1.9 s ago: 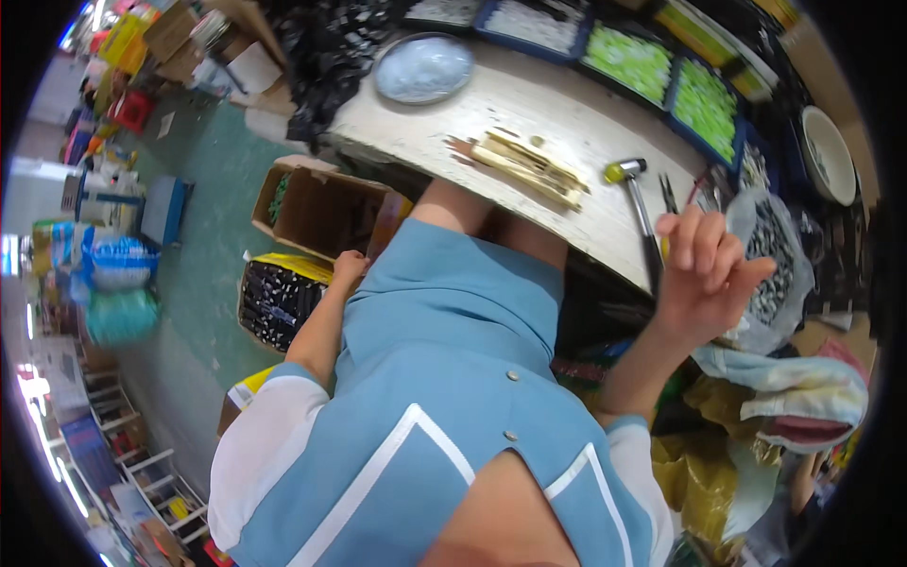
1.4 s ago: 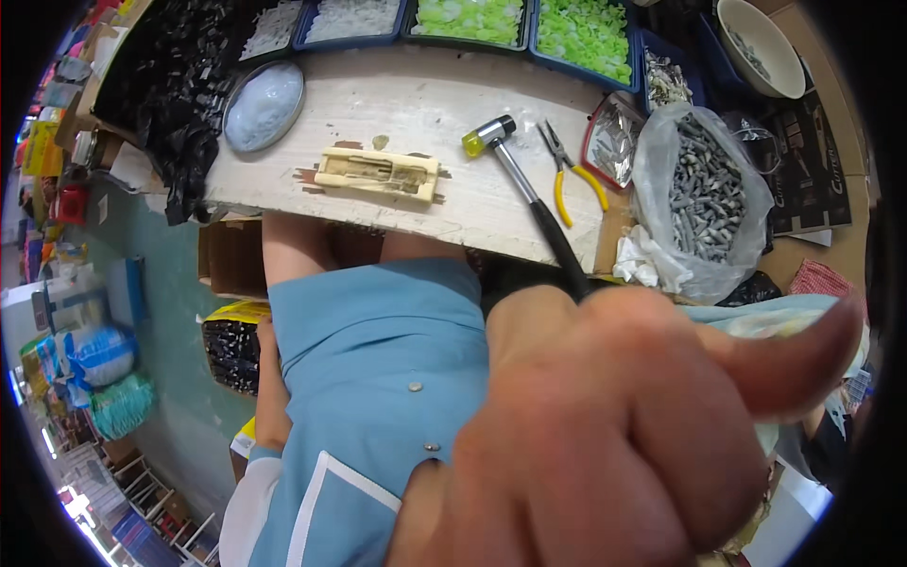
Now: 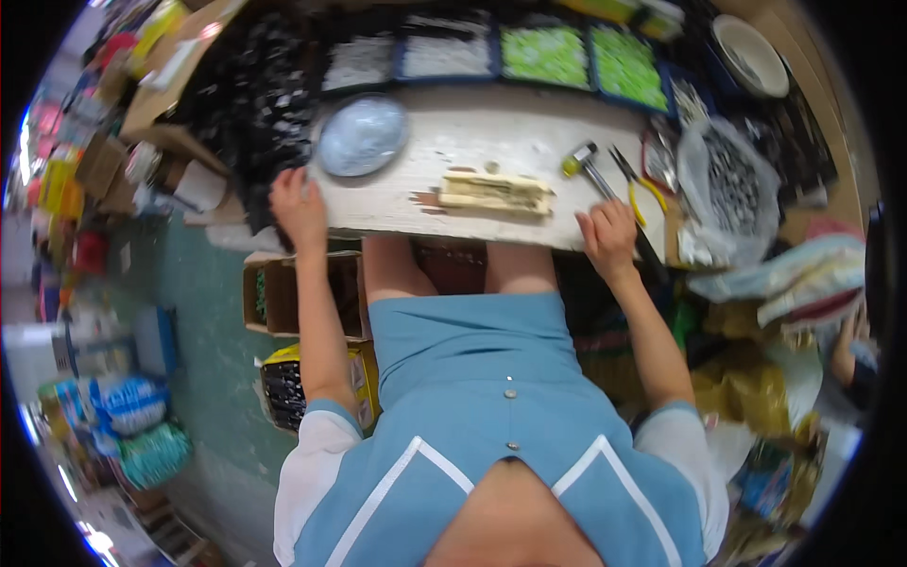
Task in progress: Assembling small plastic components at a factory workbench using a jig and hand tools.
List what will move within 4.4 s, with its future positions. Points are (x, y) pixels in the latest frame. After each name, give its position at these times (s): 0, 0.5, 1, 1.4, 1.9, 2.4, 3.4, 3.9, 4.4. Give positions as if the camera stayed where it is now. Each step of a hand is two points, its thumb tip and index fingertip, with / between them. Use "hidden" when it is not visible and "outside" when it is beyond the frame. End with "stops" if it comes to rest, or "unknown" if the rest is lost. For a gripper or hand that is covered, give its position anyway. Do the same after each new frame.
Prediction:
left hand: (311, 182)/(302, 171) (328, 184)/(324, 175) (318, 216)/(317, 211) (342, 226)/(345, 227) (343, 242)/(345, 240) (334, 240)/(341, 235) (321, 219)/(305, 211) stops
right hand: (579, 214)/(592, 221) (577, 219)/(590, 221) (583, 242)/(579, 219) (582, 241)/(578, 213) (579, 255)/(575, 222) (577, 247)/(573, 213) (572, 245)/(563, 216) (575, 241)/(567, 219) (578, 233)/(571, 215)

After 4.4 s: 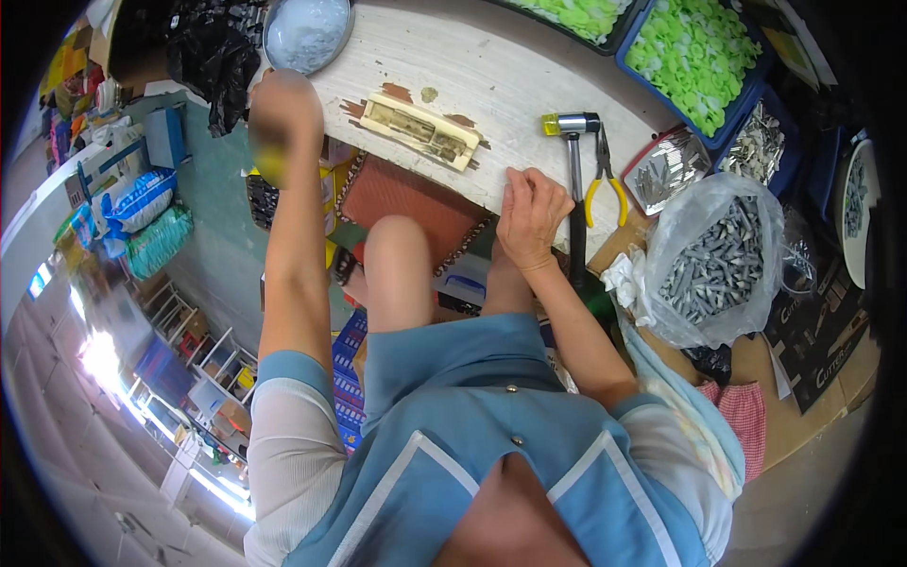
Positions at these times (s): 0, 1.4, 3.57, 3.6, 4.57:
left hand: (287, 80)/(270, 74) (294, 69)/(281, 63) (297, 61)/(282, 56) stops
right hand: (511, 190)/(512, 170) (523, 180)/(522, 166) (533, 172)/(539, 164) stops

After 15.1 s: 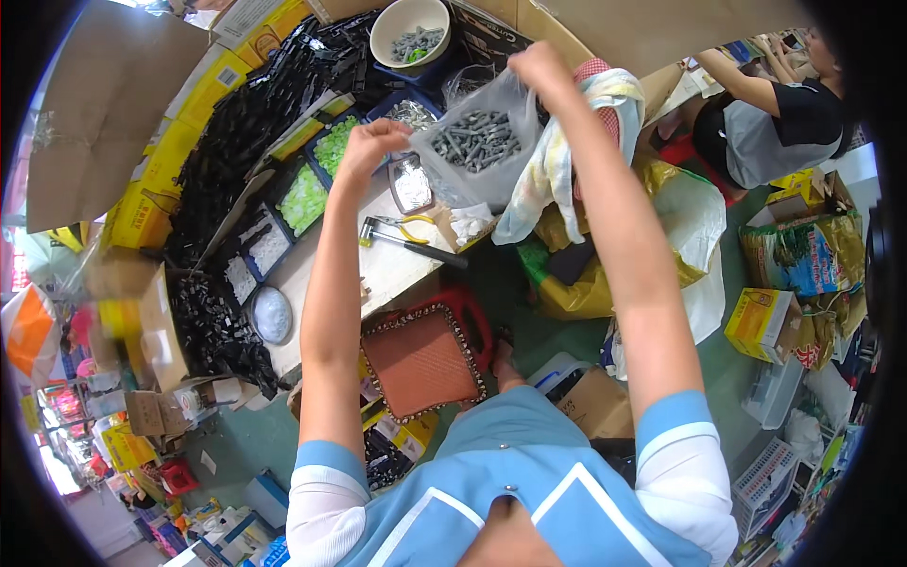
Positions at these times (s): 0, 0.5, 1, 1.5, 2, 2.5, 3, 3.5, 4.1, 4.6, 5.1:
clear plastic bag of grey parts: (479, 143) (472, 169) (472, 164) (477, 167) (471, 165) (468, 162) (487, 165) (488, 168) (484, 164) (479, 161) (474, 130)
left hand: (400, 136)/(405, 135) (472, 129)/(468, 125) (445, 111)/(453, 126) (450, 136)/(458, 126) (439, 157)/(431, 165) (424, 153)/(433, 153) (454, 132)/(457, 137) (466, 159)/(468, 157) (463, 151)/(465, 144) (433, 244)/(428, 227) (435, 424)/(434, 419)
right hand: (513, 61)/(518, 64) (440, 108)/(439, 105) (461, 113)/(454, 114) (458, 130)/(447, 128) (475, 107)/(477, 109) (468, 92)/(468, 90) (469, 130)/(465, 130) (450, 130)/(446, 129) (474, 141)/(468, 142) (488, 153)/(482, 148) (482, 94)/(471, 89)

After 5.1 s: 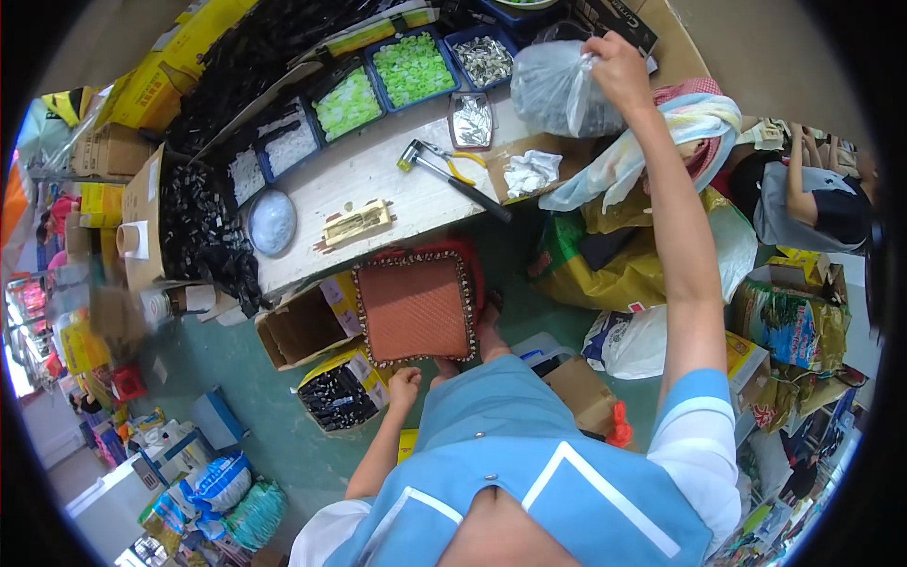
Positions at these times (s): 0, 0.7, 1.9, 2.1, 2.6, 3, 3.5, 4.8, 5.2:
clear plastic bag of grey parts: (567, 89) (520, 301) hidden hidden hidden hidden hidden hidden hidden
red stool with brown woven cushion: (414, 308) (419, 306) (431, 292) (433, 296) (414, 308) stops
left hand: (419, 375)/(419, 370) (384, 343)/(381, 335) (400, 277)/(388, 265) (401, 272)/(388, 260) (397, 359)/(387, 351) (386, 445)/(381, 445) (425, 464)/(419, 466) (406, 509)/(409, 507) (419, 505)/(420, 503)
right hand: (595, 59)/(585, 50) (533, 279)/(531, 271) (425, 169)/(427, 161) (438, 192)/(438, 189) (509, 381)/(511, 383) (491, 358)/(495, 357) (454, 349)/(461, 345) (360, 419)/(364, 414) (340, 397)/(343, 392)

